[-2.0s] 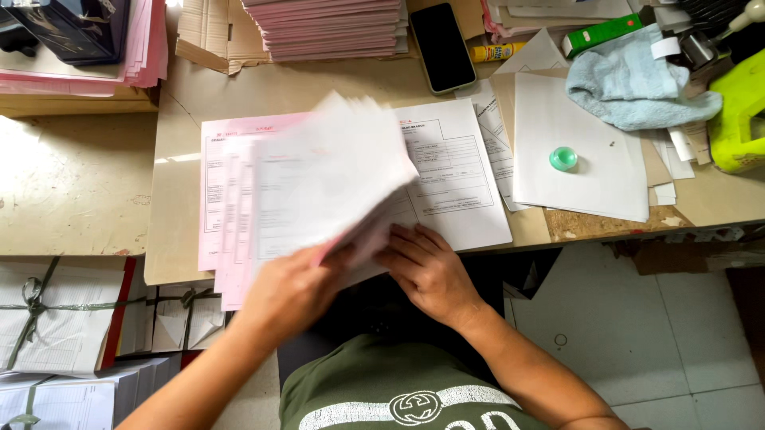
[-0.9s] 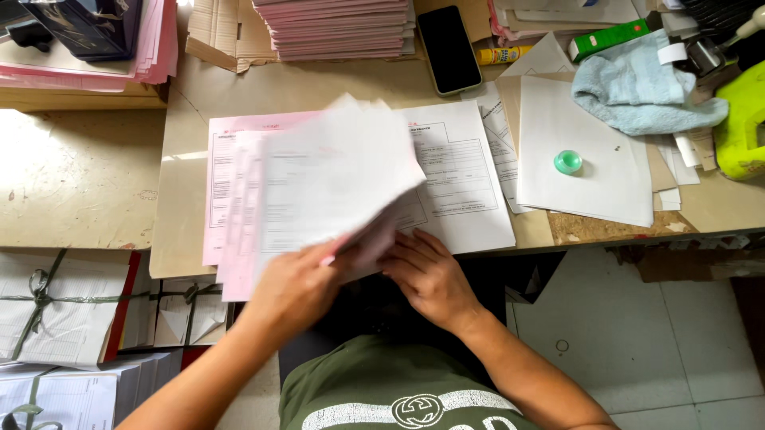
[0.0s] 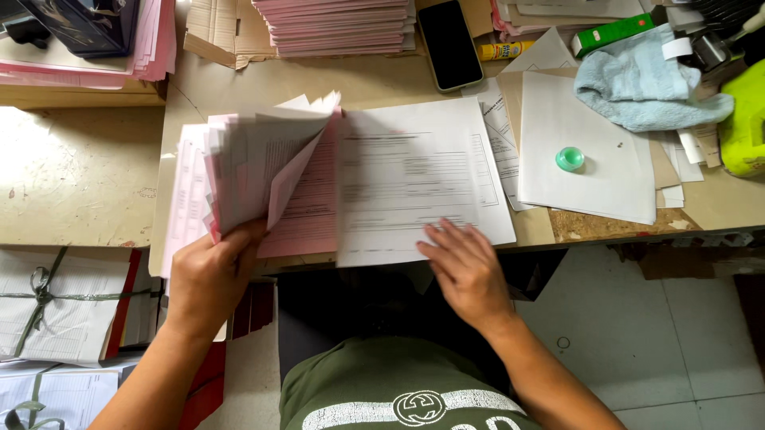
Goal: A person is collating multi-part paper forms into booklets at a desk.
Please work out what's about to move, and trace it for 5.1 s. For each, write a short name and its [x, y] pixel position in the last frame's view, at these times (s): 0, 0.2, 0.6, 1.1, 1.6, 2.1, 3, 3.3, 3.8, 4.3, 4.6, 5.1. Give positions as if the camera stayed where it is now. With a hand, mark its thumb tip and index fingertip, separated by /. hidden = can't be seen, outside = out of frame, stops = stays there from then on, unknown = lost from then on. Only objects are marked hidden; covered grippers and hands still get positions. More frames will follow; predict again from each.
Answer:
bundle of collated white and pink forms: [251, 173] [298, 185] [266, 178] [250, 172] [316, 159] [318, 109] [333, 187] [287, 167] [269, 166] [314, 180] [279, 180] [318, 186]
white printed form sheet: [409, 185] [364, 205] hidden hidden hidden hidden hidden hidden hidden hidden hidden hidden
white printed form sheet: hidden [449, 172] [409, 190] [429, 171] [361, 206] hidden hidden hidden hidden hidden hidden hidden
left hand: [257, 242]/[266, 241] [307, 244]/[311, 251] [282, 245]/[278, 246] [260, 234]/[263, 228] [318, 229]/[319, 232] [277, 197]/[299, 193] [310, 257]/[363, 215] [298, 246]/[304, 232] [283, 228]/[298, 213] [306, 243]/[345, 205] [304, 261]/[292, 271] [343, 265]/[351, 242]
right hand: [426, 259]/[415, 248] [391, 264]/[381, 257] [451, 238]/[438, 233] [486, 225]/[470, 220] [387, 258]/[376, 249] [409, 270]/[402, 244] [440, 259]/[449, 221] [469, 262]/[458, 248] [424, 265]/[413, 254] [443, 268]/[449, 231] [467, 265]/[458, 256] [406, 271]/[395, 267]

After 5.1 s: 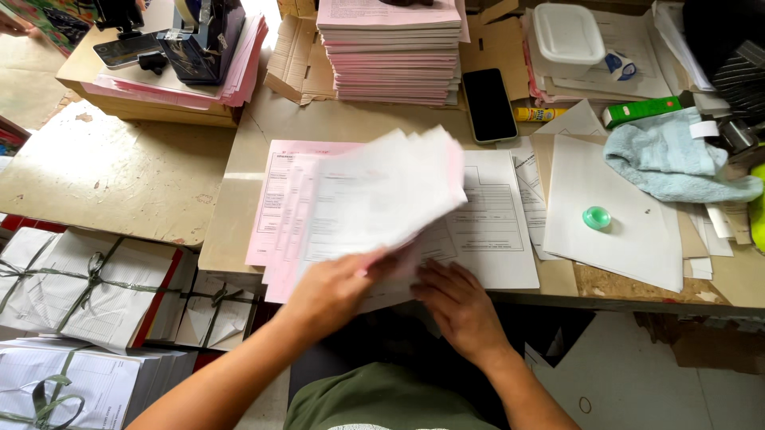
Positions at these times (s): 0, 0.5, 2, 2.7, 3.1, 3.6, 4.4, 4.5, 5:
bundle of collated white and pink forms: [365, 209] [340, 187] [324, 212] [353, 211] [321, 209] [315, 210] [371, 221] [364, 219] [321, 212]
left hand: [376, 283]/[386, 263] [330, 249]/[347, 251] [323, 275]/[319, 279] [337, 262]/[378, 226] [325, 282]/[321, 290] [337, 277]/[322, 270] [387, 293]/[397, 285] [368, 275]/[392, 259] [344, 294]/[340, 276]
right hand: [432, 300]/[422, 293] [479, 307]/[478, 279] [482, 299]/[476, 291] [463, 299]/[473, 263] [482, 299]/[473, 289] [483, 288]/[472, 275] [428, 288]/[436, 275] [443, 289]/[458, 259] [485, 300]/[477, 291]

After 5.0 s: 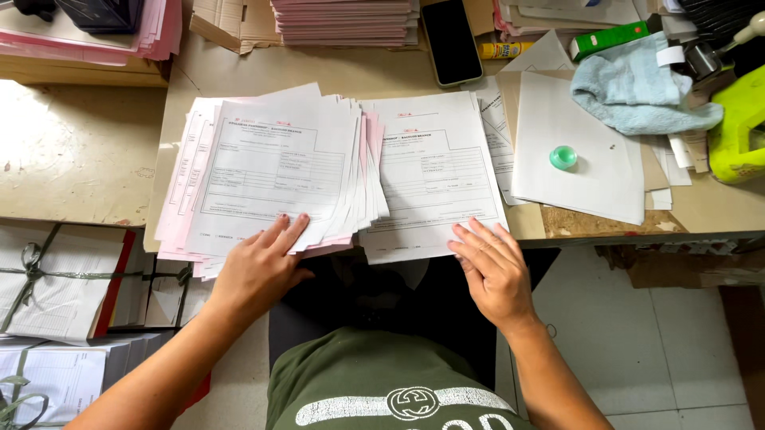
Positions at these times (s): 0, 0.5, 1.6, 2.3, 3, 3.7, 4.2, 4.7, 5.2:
bundle of collated white and pink forms: [273, 177] [327, 193] [322, 178] [262, 175] [258, 159] [304, 145] [264, 179] [302, 162] [301, 116]
white printed form sheet: hidden hidden hidden hidden hidden [419, 174] [425, 174] [368, 205] hidden
white printed form sheet: hidden hidden hidden hidden hidden hidden hidden [447, 162] [424, 172]
left hand: [309, 262]/[302, 244] [364, 266]/[360, 250] [335, 254]/[334, 253] [298, 246]/[293, 241] [257, 218]/[267, 207] [285, 219]/[317, 206] [292, 243]/[289, 240] [321, 236]/[333, 220] [266, 214]/[309, 200]
right hand: [454, 255]/[445, 246] [394, 255]/[393, 248] [387, 258]/[384, 253] [450, 255]/[442, 244] [429, 254]/[421, 245] [440, 252]/[442, 227] [449, 247]/[440, 240] [397, 262]/[391, 253] [441, 254]/[445, 221]

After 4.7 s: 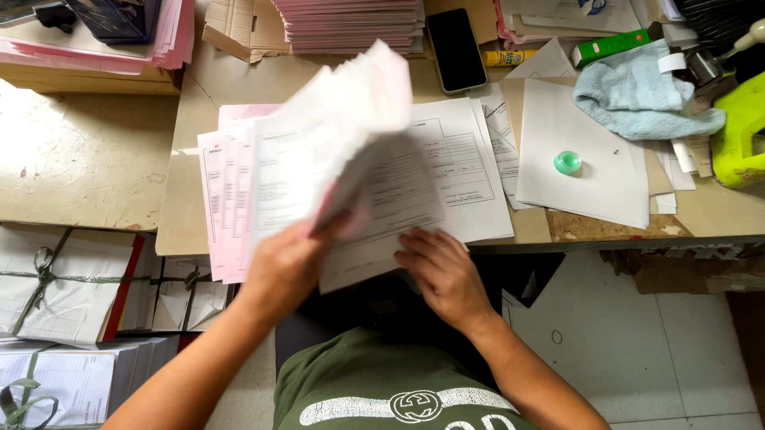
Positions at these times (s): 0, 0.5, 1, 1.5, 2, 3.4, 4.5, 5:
bundle of collated white and pink forms: [313, 167] [313, 123] [271, 182] [295, 170] [280, 151] [289, 170] [274, 182] [351, 202]
white printed form sheet: [454, 167] [431, 176] [434, 180] [438, 174] [417, 184] hidden hidden hidden
left hand: [331, 239]/[343, 224] [278, 217]/[320, 203] [279, 248]/[279, 254] [314, 251]/[304, 233] [277, 224]/[289, 215] [288, 233]/[311, 223] [286, 253]/[288, 253] [374, 266]/[373, 260]
right hand: [405, 265]/[399, 257] [448, 258]/[452, 225] [452, 248]/[451, 231] [456, 246]/[452, 237] [432, 258]/[423, 247] [458, 263]/[450, 251] [455, 256]/[454, 255] [402, 261]/[399, 258]

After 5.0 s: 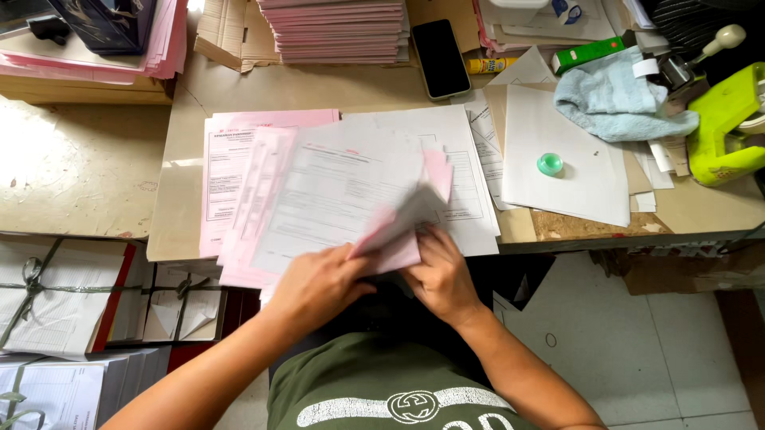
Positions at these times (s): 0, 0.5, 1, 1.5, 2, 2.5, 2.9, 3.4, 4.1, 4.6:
bundle of collated white and pink forms: [341, 203] [262, 161] [255, 173] [335, 194] [271, 182] [266, 182] [263, 180] [309, 169] [268, 183] [300, 161]
white printed form sheet: hidden hidden hidden hidden [421, 196] [426, 190] [416, 185] [364, 210] hidden hidden
left hand: [364, 266]/[363, 260] [283, 230]/[285, 229] [269, 231]/[276, 226] [341, 250]/[360, 229] [289, 255]/[289, 255] [287, 241]/[288, 237] [287, 244]/[279, 243] [323, 246]/[334, 230] [297, 251]/[292, 246] [310, 235]/[314, 234]
right hand: [391, 261]/[389, 258] [432, 243]/[430, 240] [436, 253]/[429, 246] [412, 258]/[424, 227] [443, 256]/[441, 254] [444, 252]/[437, 247] [431, 249]/[422, 241] [372, 267]/[367, 261] [439, 255]/[440, 258] [397, 266]/[391, 259]

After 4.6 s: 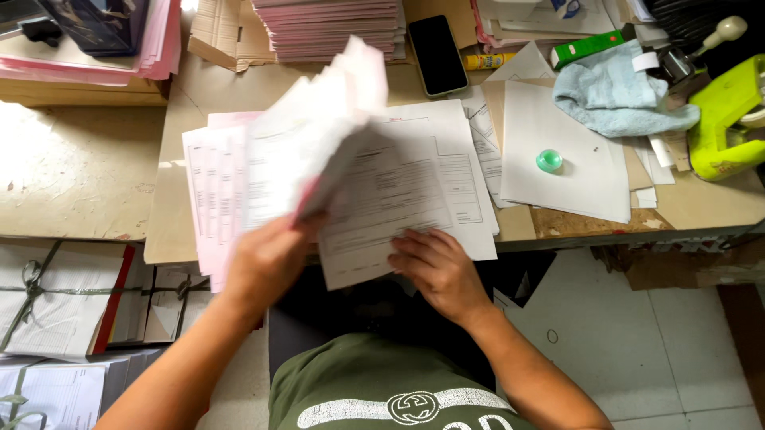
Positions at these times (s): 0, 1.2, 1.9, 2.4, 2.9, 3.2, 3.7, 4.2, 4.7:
bundle of collated white and pink forms: [299, 161] [249, 170] [269, 116] [318, 139] [331, 181] [286, 155] [275, 182] [267, 183] [266, 185]
white printed form sheet: hidden [422, 178] [428, 173] [389, 198] hidden hidden hidden hidden hidden
left hand: [310, 235]/[313, 235] [257, 228]/[263, 230] [257, 187]/[258, 181] [312, 199]/[320, 196] [321, 234]/[346, 213] [301, 224]/[307, 217] [296, 246]/[293, 239] [292, 246]/[285, 242] [294, 247]/[290, 237]
right hand: [397, 266]/[392, 258] [437, 233]/[439, 234] [468, 230]/[452, 222] [407, 262]/[392, 253] [435, 248]/[456, 214] [446, 248]/[443, 238] [441, 366]/[349, 413] [467, 375]/[342, 356] [456, 254]/[448, 238]

